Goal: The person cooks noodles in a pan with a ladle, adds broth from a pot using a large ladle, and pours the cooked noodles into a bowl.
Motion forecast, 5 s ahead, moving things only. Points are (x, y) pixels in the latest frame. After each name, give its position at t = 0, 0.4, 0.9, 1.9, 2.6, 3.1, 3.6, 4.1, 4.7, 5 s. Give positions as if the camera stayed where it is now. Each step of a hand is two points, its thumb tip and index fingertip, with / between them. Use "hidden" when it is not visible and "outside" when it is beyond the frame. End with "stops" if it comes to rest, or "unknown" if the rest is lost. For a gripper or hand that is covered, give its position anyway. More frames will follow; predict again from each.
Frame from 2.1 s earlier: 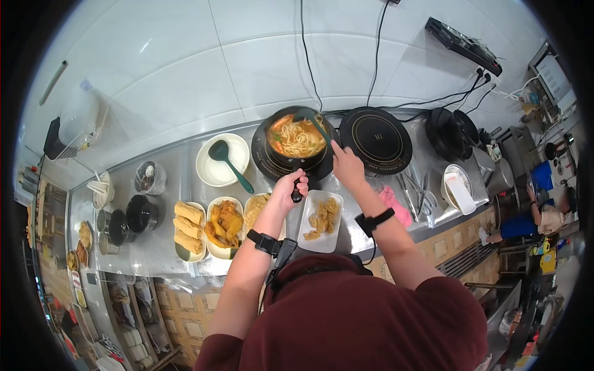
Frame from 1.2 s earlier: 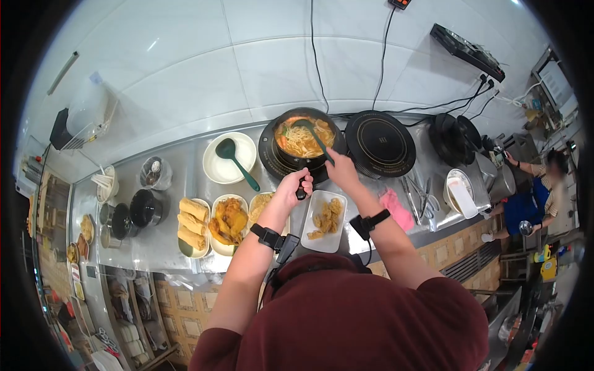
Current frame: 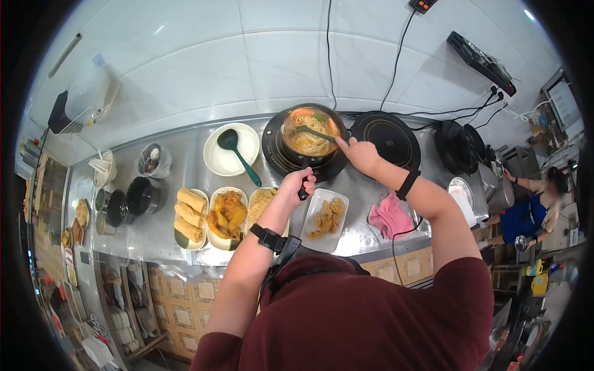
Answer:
dark green ladle: (320, 134) (343, 143) (343, 132) (326, 130) (330, 124) (328, 146) (332, 138) (332, 159) (331, 150) (336, 139)
right hand: (353, 152)/(341, 137) (354, 150)/(356, 145) (362, 127)/(361, 137) (347, 157)/(344, 142) (344, 157)/(344, 141) (349, 179)/(344, 162) (346, 162)/(346, 146) (350, 187)/(347, 170) (345, 182)/(346, 166) (343, 181)/(349, 165)

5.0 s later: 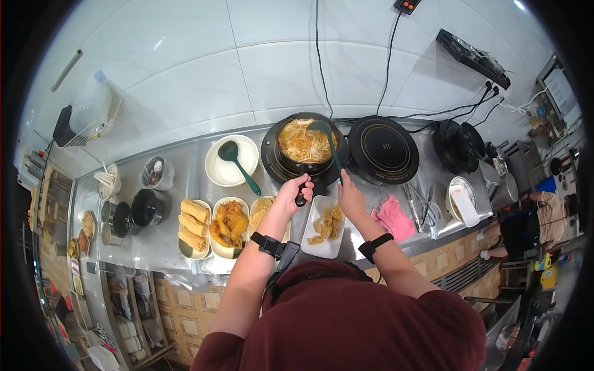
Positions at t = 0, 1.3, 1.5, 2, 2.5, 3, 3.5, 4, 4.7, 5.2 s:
dark green ladle: (331, 146) (322, 160) (318, 154) (324, 160) (325, 151) stops
right hand: (340, 187)/(345, 170) (338, 183)/(335, 168) (331, 171)/(329, 157) (343, 188)/(342, 173) (338, 183)/(339, 171) (335, 188)/(336, 172) stops

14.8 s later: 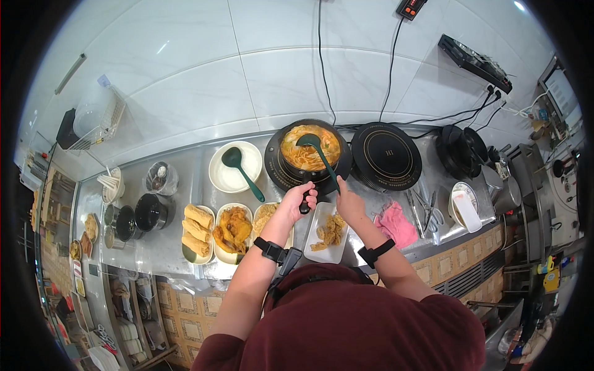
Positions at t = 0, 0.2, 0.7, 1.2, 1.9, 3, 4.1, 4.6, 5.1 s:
dark green ladle: (322, 157) (322, 157) (322, 153) (312, 159) (331, 156) (332, 143) (321, 150) (338, 148) (349, 151)
right hand: (339, 196)/(341, 177) (339, 196)/(341, 177) (331, 187)/(336, 175) (335, 180)/(332, 166) (349, 171)/(349, 160) (347, 171)/(350, 159) (341, 167)/(340, 154) (356, 168)/(354, 158) (371, 147)/(378, 153)

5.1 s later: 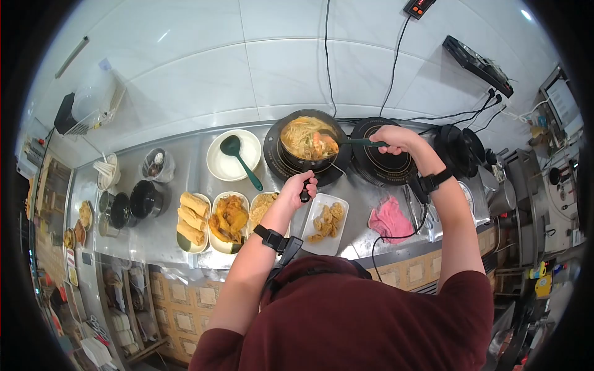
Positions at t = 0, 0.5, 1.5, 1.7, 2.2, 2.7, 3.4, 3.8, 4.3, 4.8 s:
dark green ladle: (351, 142) (348, 138) (338, 154) (335, 146) (322, 149) (334, 151) (321, 146) (327, 157) (322, 142) (331, 155)
right hand: (372, 139)/(380, 146) (371, 160)/(371, 152) (354, 178)/(354, 163) (350, 167)/(349, 154) (340, 170)/(338, 157) (350, 174)/(348, 160) (332, 170)/(333, 157) (344, 182)/(342, 167) (335, 165)/(334, 151) (349, 176)/(348, 162)

